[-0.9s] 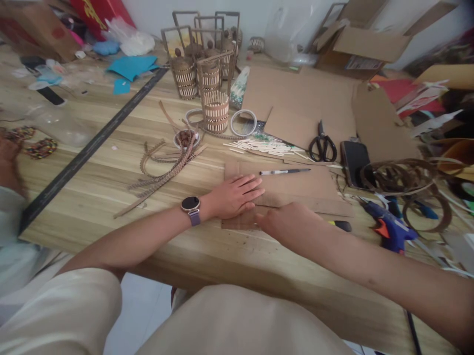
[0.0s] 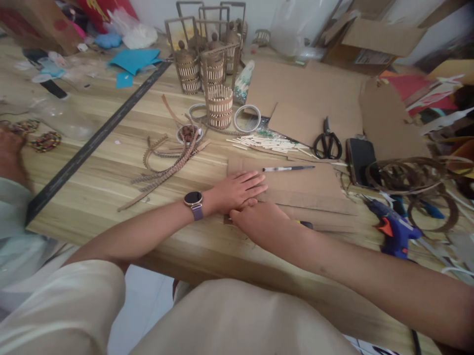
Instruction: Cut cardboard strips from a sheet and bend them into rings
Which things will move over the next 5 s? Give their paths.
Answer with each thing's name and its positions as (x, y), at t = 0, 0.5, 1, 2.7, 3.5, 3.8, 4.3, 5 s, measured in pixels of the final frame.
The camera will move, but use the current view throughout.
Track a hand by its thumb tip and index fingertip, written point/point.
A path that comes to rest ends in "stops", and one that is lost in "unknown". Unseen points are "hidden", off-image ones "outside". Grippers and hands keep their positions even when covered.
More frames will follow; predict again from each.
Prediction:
black and yellow utility knife: (304, 224) (353, 226) (292, 263) (302, 270) stops
cardboard sheet with Face print on one side: (290, 195) (285, 193) (286, 203) (307, 182) (318, 210) (302, 184) (314, 145) (268, 184)
left hand: (254, 200)/(266, 188) (256, 202)/(265, 188) (258, 185)/(263, 176) (261, 148)/(254, 153) (273, 191)/(250, 187) (271, 146)/(260, 152) (278, 118)/(266, 119) (250, 211)/(267, 203)
right hand: (250, 220)/(242, 220) (286, 221)/(274, 224) (264, 270)/(259, 244) (372, 175)/(350, 165) (409, 227)/(369, 217) (368, 167)/(354, 175) (381, 140)/(363, 142) (308, 238)/(296, 225)

